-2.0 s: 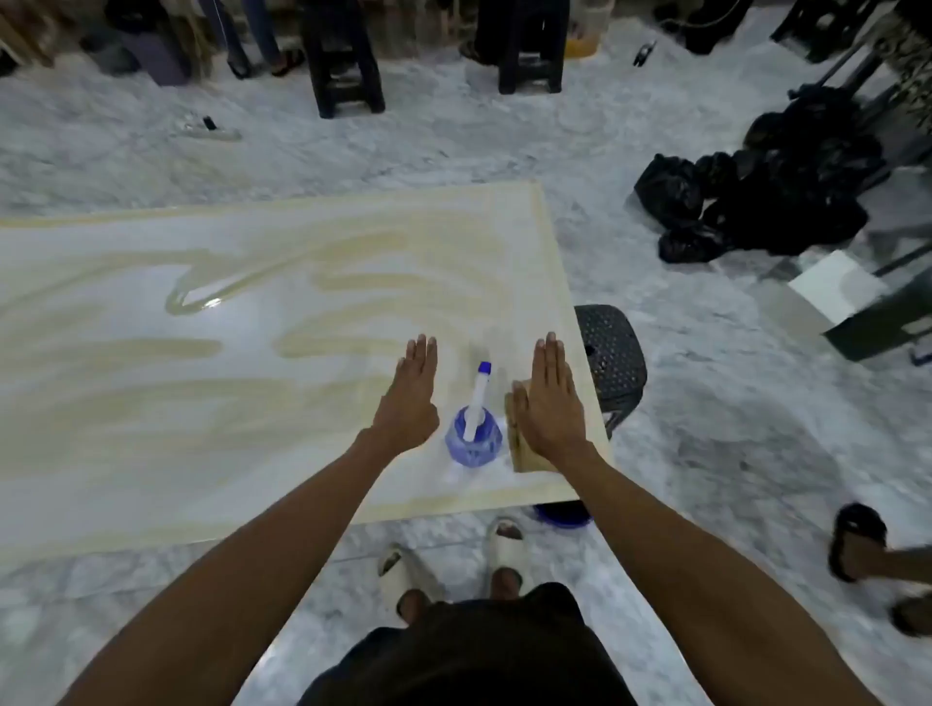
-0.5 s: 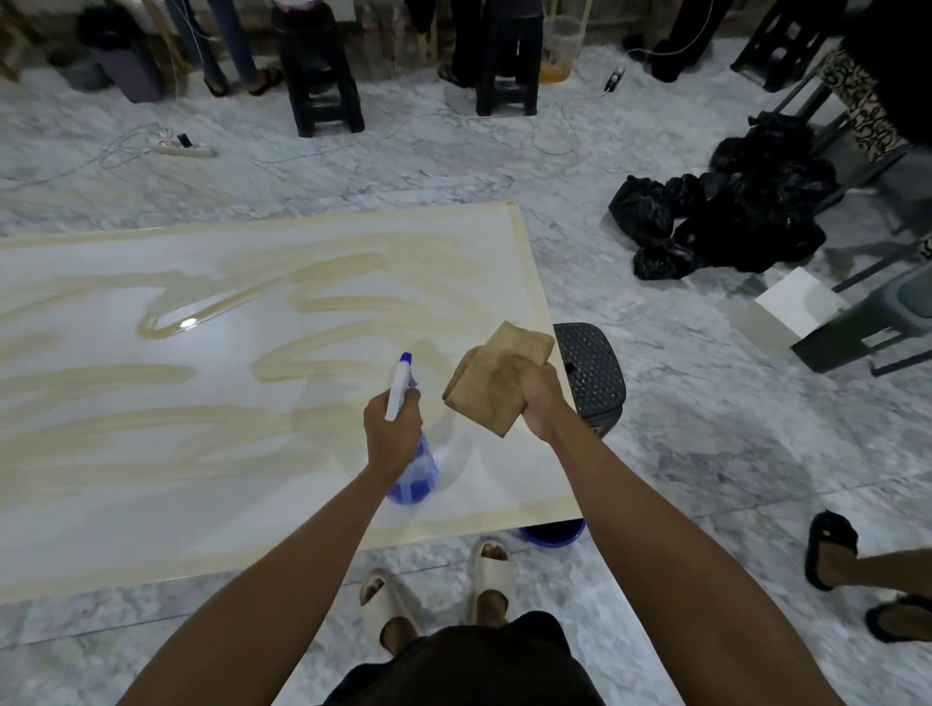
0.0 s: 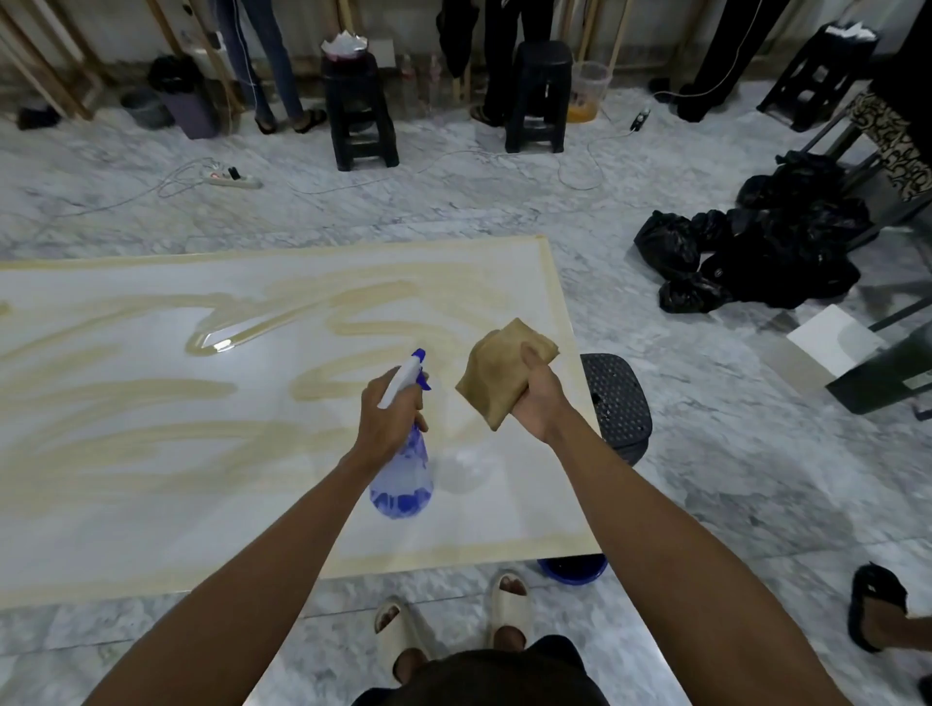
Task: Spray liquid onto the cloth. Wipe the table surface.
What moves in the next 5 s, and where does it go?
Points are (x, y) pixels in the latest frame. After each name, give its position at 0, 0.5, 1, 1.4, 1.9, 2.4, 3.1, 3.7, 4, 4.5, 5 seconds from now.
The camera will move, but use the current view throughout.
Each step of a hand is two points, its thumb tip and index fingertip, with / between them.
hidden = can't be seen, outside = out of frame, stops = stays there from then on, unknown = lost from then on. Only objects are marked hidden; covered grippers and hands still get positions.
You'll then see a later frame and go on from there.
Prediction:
blue spray bottle with white head: (403, 451) (368, 422) (349, 420) (341, 410) (417, 331) (417, 310) (370, 463) (363, 325) (353, 327) (302, 444) (289, 334)
folded tan cloth: (502, 371) (482, 313) (452, 321) (446, 319) (520, 290) (496, 270) (499, 456) (459, 229) (459, 276) (434, 475) (415, 229)
left hand: (413, 385)/(424, 397) (414, 335)/(419, 365) (397, 334)/(401, 365) (409, 320)/(393, 361) (442, 256)/(448, 278) (416, 258)/(429, 266) (391, 384)/(399, 402) (375, 270)/(385, 277) (365, 277)/(374, 283) (332, 372)/(343, 388) (307, 263)/(314, 281)
right hand: (525, 341)/(493, 353) (505, 280)/(472, 294) (486, 284)/(451, 295) (495, 292)/(453, 300) (530, 268)/(520, 290) (474, 289)/(480, 271) (472, 486)/(480, 466) (479, 243)/(476, 234) (442, 294)/(450, 270) (411, 509)/(413, 466) (432, 245)/(433, 236)

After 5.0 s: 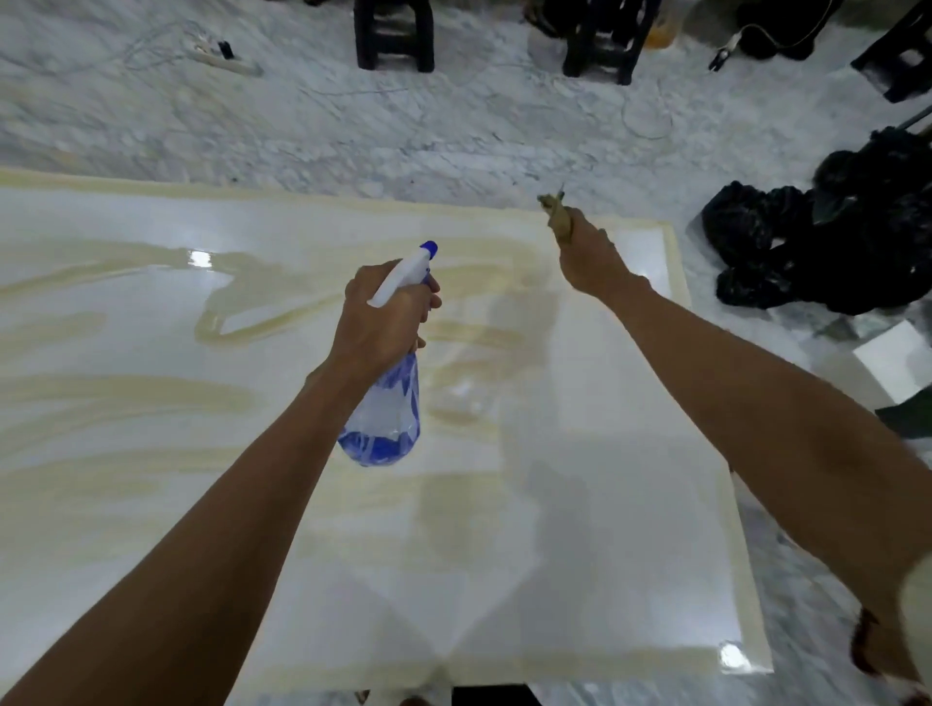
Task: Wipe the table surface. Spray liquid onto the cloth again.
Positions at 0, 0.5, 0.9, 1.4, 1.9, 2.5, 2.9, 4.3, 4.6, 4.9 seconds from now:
blue spray bottle with white head: (387, 381) (360, 415) (271, 645) (282, 483) (319, 351) (196, 688) outside outside (111, 571) (206, 352)
folded tan cloth: (556, 217) (506, 327) (472, 551) (508, 370) (463, 264) (424, 564) (368, 613) (264, 545) (380, 416) (414, 199)
left hand: (423, 272)/(431, 304) (391, 334)/(406, 342) (327, 523)/(348, 538) (335, 356)/(349, 393) (344, 277)/(361, 282) (259, 554)/(270, 586) (187, 662)/(206, 695) outside (192, 405)/(196, 453) (252, 228)/(264, 267)
right hand: (564, 238)/(560, 221) (474, 348)/(483, 310) (431, 602)/(447, 531) (516, 332)/(511, 340) (430, 278)/(443, 248) (374, 617)/(394, 569) (375, 577)/(359, 567) (335, 528)/(266, 495) (417, 363)/(384, 367) (408, 200)/(412, 206)

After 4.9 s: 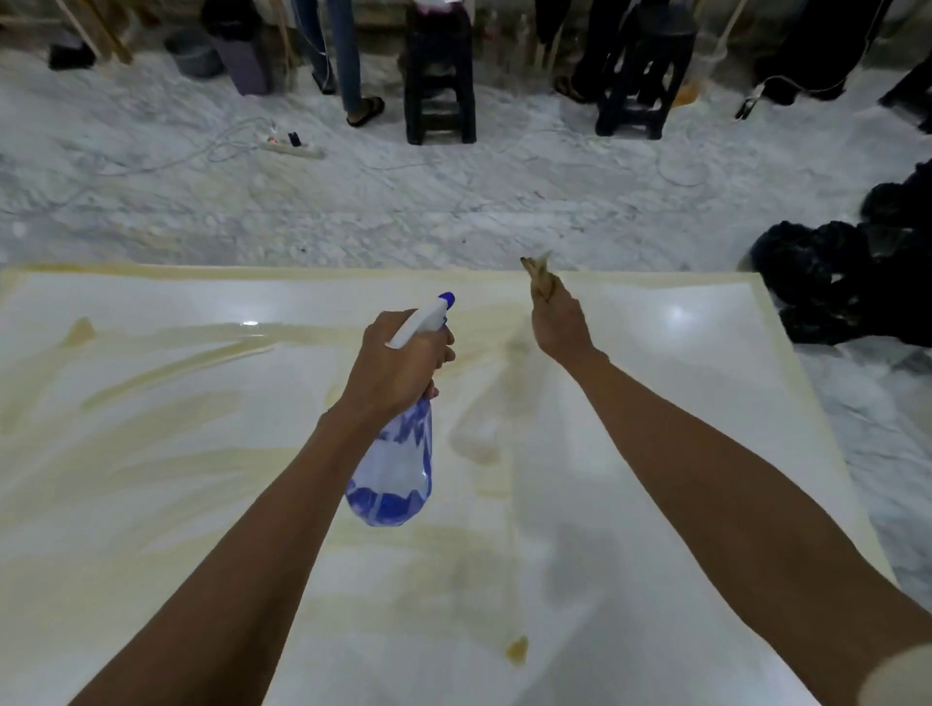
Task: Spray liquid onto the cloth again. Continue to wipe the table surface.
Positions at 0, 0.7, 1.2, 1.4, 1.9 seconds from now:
blue spray bottle with white head: (396, 434) (377, 513) outside outside outside
folded tan cloth: (537, 275) (511, 420) (487, 654) (485, 636) (507, 498)
left hand: (436, 320)/(443, 353) (413, 409)/(423, 434) outside outside (339, 539)/(341, 602)
right hand: (537, 278)/(531, 280) (485, 440)/(496, 402) (446, 643)/(501, 607) (442, 645)/(462, 604) (532, 441)/(493, 451)

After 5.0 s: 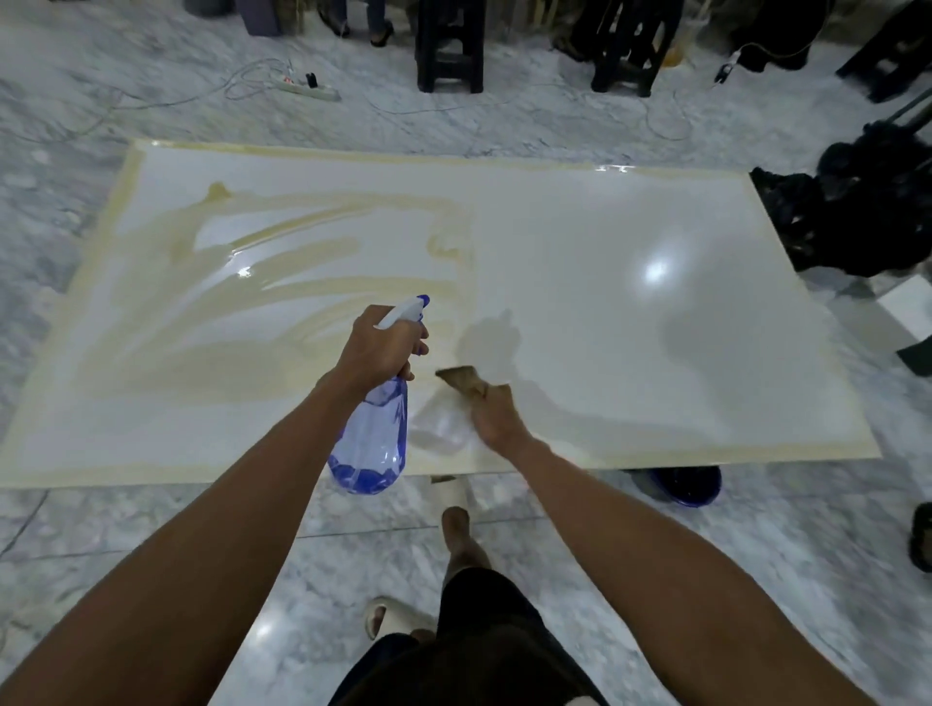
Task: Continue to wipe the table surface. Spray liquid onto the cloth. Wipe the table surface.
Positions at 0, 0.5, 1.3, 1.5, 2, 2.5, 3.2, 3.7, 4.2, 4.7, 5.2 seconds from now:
blue spray bottle with white head: (376, 413) (372, 252) (314, 375) (292, 434) (301, 282) (303, 244) (219, 434) (125, 445) (75, 487) (84, 465) (217, 263)
folded tan cloth: (465, 381) (494, 146) (445, 359) (431, 414) (454, 215) (430, 196) (381, 405) (294, 361) (266, 323) (260, 303) (400, 220)
left hand: (413, 323)/(421, 344) (407, 159)/(407, 190) (335, 290)/(347, 310) (322, 320)/(328, 360) (331, 169)/(339, 209) (318, 175)/(327, 193) (252, 334)/(261, 361) (173, 318)/(190, 349) (146, 349)/(146, 397) (159, 333)/(155, 376) (251, 160)/(257, 197)
right hand: (468, 392)/(463, 404) (491, 156)/(489, 170) (420, 382)/(430, 348) (408, 436)/(419, 404) (454, 184)/(450, 207) (408, 210)/(423, 193) (352, 428)/(363, 392) (313, 330)/(298, 330) (304, 291)/(260, 283) (303, 276)/(253, 267) (400, 187)/(402, 212)

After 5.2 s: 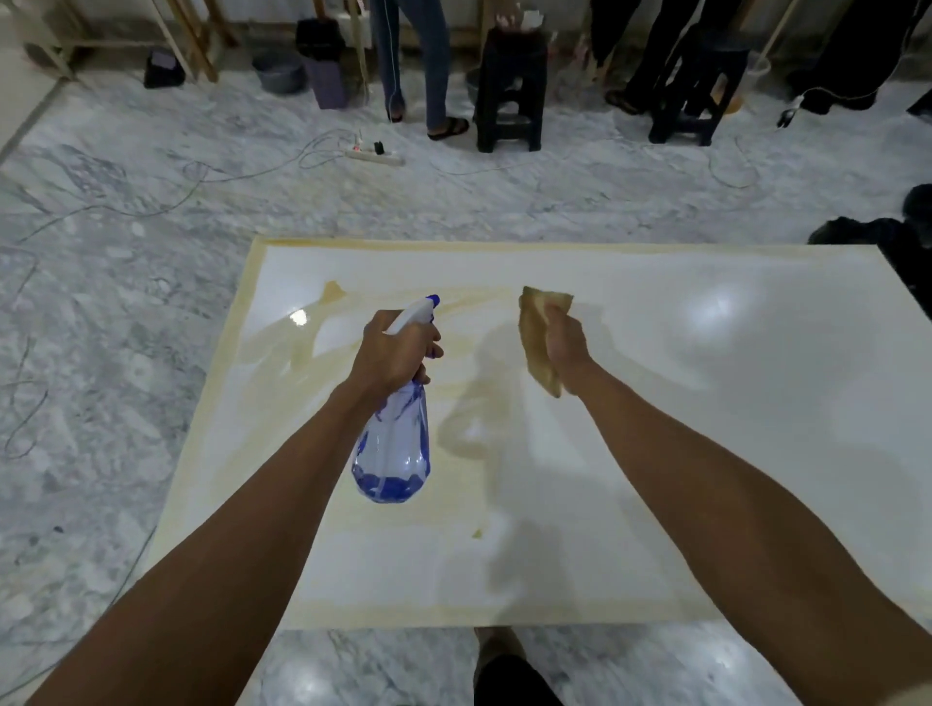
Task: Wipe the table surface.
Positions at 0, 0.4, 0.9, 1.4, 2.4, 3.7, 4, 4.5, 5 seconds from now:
blue spray bottle with white head: (395, 419) (382, 352) (344, 485) (279, 599) (323, 376) (268, 376) (254, 389) (177, 574) (124, 549)
folded tan cloth: (540, 335) (497, 280) (486, 415) (419, 513) (455, 301) (387, 230) (399, 297) (361, 494) (343, 483)
left hand: (432, 311)/(433, 346) (399, 274)/(405, 301) (377, 389)/(380, 417) (336, 474)/(336, 516) (347, 306)/(353, 323) (295, 278)/(298, 314) (277, 310)/(282, 333) (225, 466)/(231, 488) (178, 426)/(178, 460)
right hand: (546, 304)/(537, 323) (474, 290)/(480, 278) (460, 438)/(468, 401) (382, 531)/(398, 508) (428, 320)/(435, 295) (383, 241)/(390, 246) (375, 317)/(381, 291) (325, 545)/(341, 503) (330, 452)/(338, 467)

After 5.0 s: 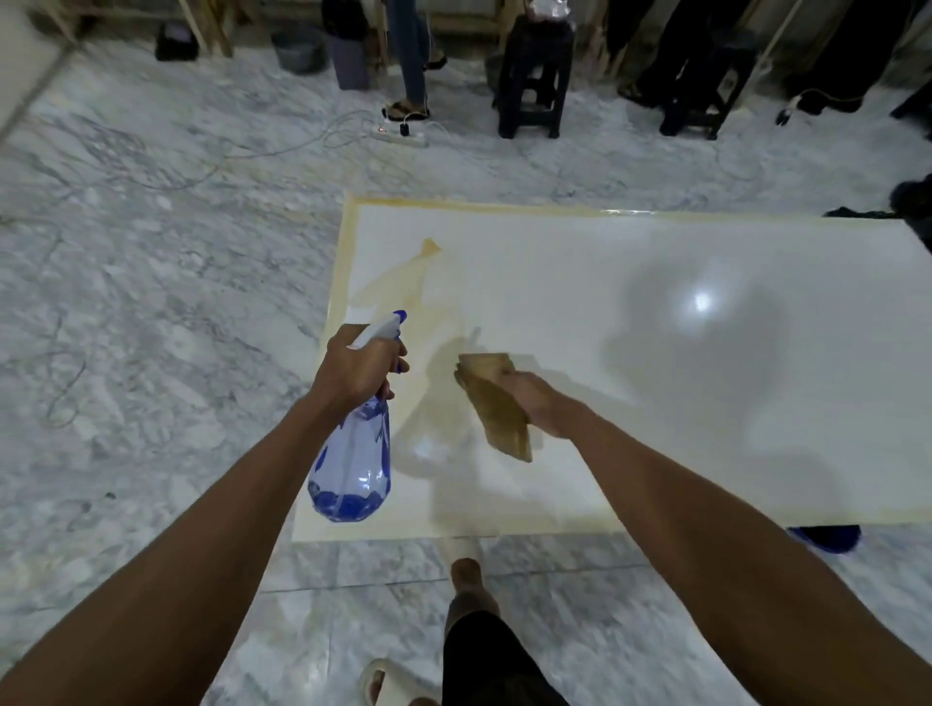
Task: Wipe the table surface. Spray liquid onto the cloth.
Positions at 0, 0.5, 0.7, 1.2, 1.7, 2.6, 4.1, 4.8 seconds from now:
blue spray bottle with white head: (355, 437) (357, 301) (349, 319) (325, 464) (251, 557) (240, 533) (231, 467) (226, 335)
folded tan cloth: (494, 403) (451, 231) (447, 252) (445, 424) (421, 446) (378, 371) (405, 421) (406, 244)
left hand: (392, 332)/(396, 361) (371, 225)/(378, 251) (370, 246)/(371, 275) (359, 382)/(367, 397) (322, 416)/(322, 461) (310, 404)/(307, 444) (269, 366)/(273, 392) (270, 236)/(268, 266)
right hand: (487, 373)/(482, 392) (439, 242)/(439, 233) (429, 272)/(434, 251) (418, 457)/(427, 419) (458, 417)/(431, 412) (418, 351)/(374, 342) (373, 449)/(384, 412) (396, 231)/(397, 244)

